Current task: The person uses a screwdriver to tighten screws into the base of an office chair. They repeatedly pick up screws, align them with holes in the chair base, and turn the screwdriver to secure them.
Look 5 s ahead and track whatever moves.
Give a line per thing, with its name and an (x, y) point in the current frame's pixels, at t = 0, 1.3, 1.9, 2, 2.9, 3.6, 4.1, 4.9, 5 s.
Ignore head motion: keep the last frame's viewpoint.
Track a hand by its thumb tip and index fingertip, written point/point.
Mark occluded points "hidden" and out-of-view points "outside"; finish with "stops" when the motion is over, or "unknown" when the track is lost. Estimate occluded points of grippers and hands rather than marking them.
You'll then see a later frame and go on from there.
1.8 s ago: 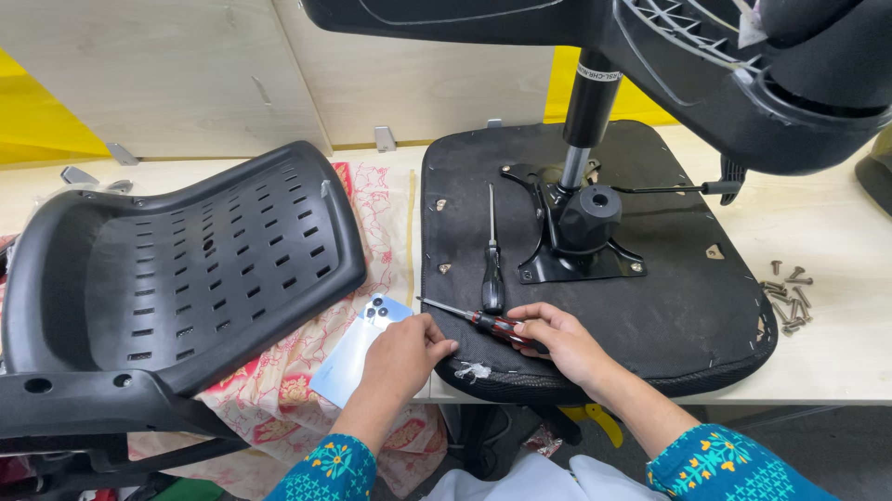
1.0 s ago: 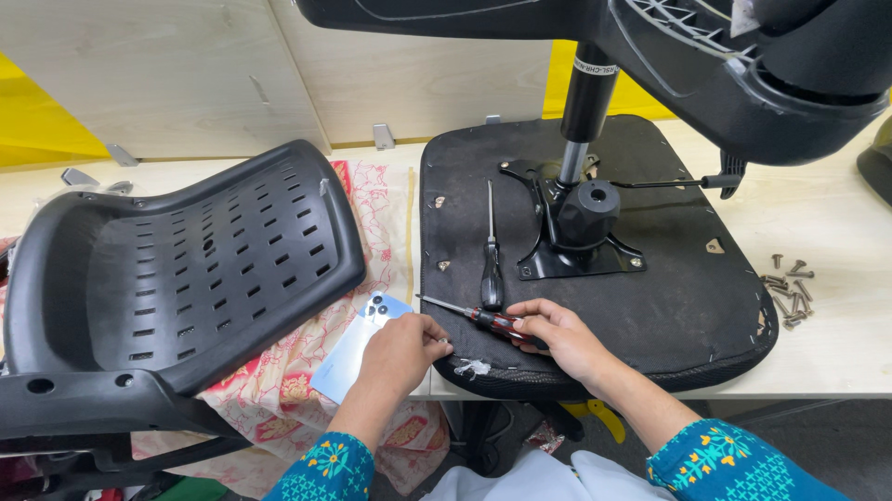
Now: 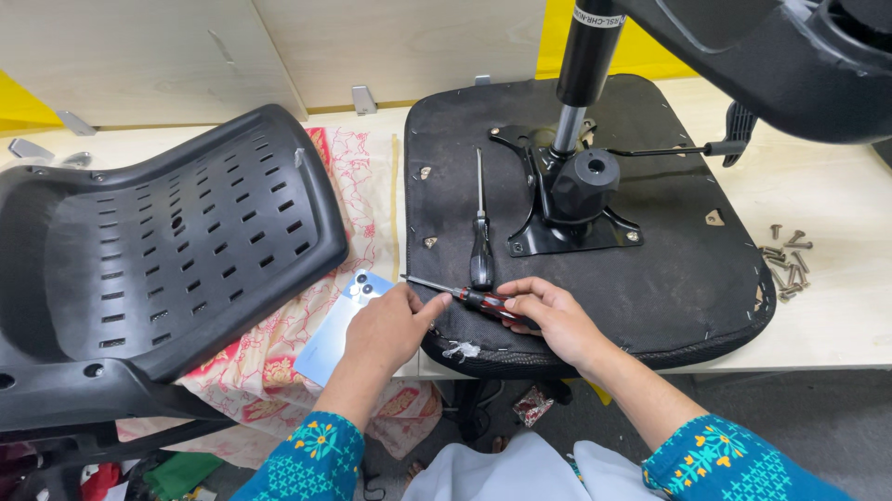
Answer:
red and black screwdriver: (468, 298) (500, 270) (521, 266) (520, 266) (521, 272) stops
left hand: (445, 302)/(414, 320) (443, 336)/(431, 327) (430, 327)/(427, 323) (431, 328)/(425, 325) (432, 322)/(439, 323) (438, 316)/(425, 322) (437, 333)/(427, 328) (436, 334)/(430, 286) (432, 334)/(427, 288)
right hand: (512, 299)/(498, 295) (542, 285)/(521, 273) (547, 285)/(526, 270) (547, 284)/(523, 272) (542, 286)/(521, 273) (539, 285)/(523, 268) stops

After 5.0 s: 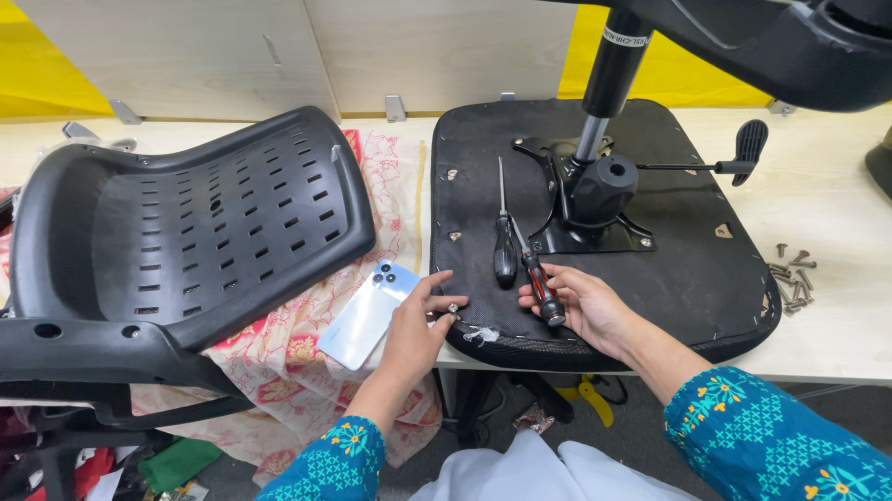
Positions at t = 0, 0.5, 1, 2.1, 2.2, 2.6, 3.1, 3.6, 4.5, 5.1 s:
left hand: (452, 315)/(451, 272) (466, 313)/(459, 304) (457, 319)/(458, 307) (460, 307)/(439, 311) (458, 305)/(440, 308) (457, 307)/(459, 287) (455, 320)/(461, 302) (468, 313)/(447, 315) (453, 320)/(453, 296) (467, 304)/(443, 304)
right hand: (552, 280)/(536, 267) (552, 279)/(535, 266) (551, 281)/(534, 268) (540, 294)/(530, 281) stops

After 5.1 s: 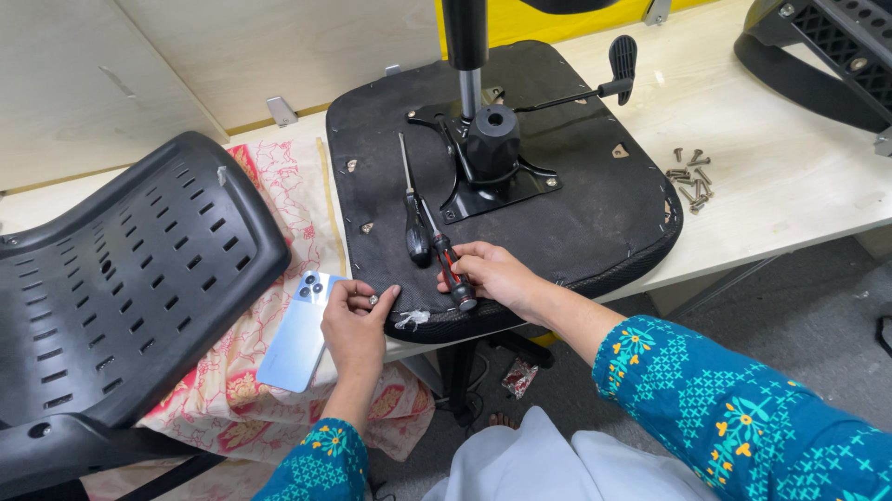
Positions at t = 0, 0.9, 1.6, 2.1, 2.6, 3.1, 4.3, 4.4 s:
red and black screwdriver: (445, 252) (449, 253) (460, 251) (595, 217) (756, 184) (752, 191) (452, 199) (416, 200)
metal screw: (374, 299) (376, 282) (463, 281) (534, 260) (671, 202) (681, 213) hidden hidden
left hand: (395, 288)/(371, 296) (393, 283)/(368, 286) (467, 290)/(457, 262) (542, 266)/(534, 233) (605, 317)/(588, 227) (599, 325)/(592, 226) (389, 248)/(352, 226) (390, 249)/(354, 227)
right hand: (456, 262)/(449, 253) (463, 263)/(450, 256) (466, 254)/(467, 271) (551, 258)/(573, 254) (688, 203)/(711, 207) (695, 213)/(714, 217) (466, 236)/(470, 214) (439, 232)/(437, 200)

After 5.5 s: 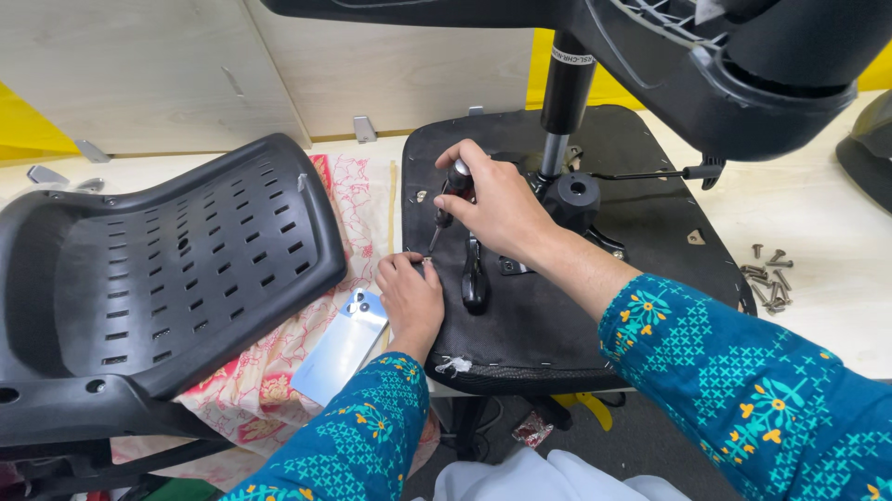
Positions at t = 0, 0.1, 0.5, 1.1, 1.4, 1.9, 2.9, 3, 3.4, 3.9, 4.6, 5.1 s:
red and black screwdriver: (446, 212) (442, 210) (432, 210) (434, 208) (433, 211) (420, 210) (424, 210) (424, 209) (404, 206) stops
right hand: (440, 201)/(447, 168) (433, 200)/(440, 169) (422, 207)/(426, 174) (425, 204)/(430, 176) (423, 208)/(428, 177) (408, 190)/(396, 155) (403, 176)/(399, 154) (399, 176)/(396, 156) (378, 192)/(380, 168) (388, 177)/(382, 162) (386, 187)/(392, 175) (389, 185)/(395, 173)

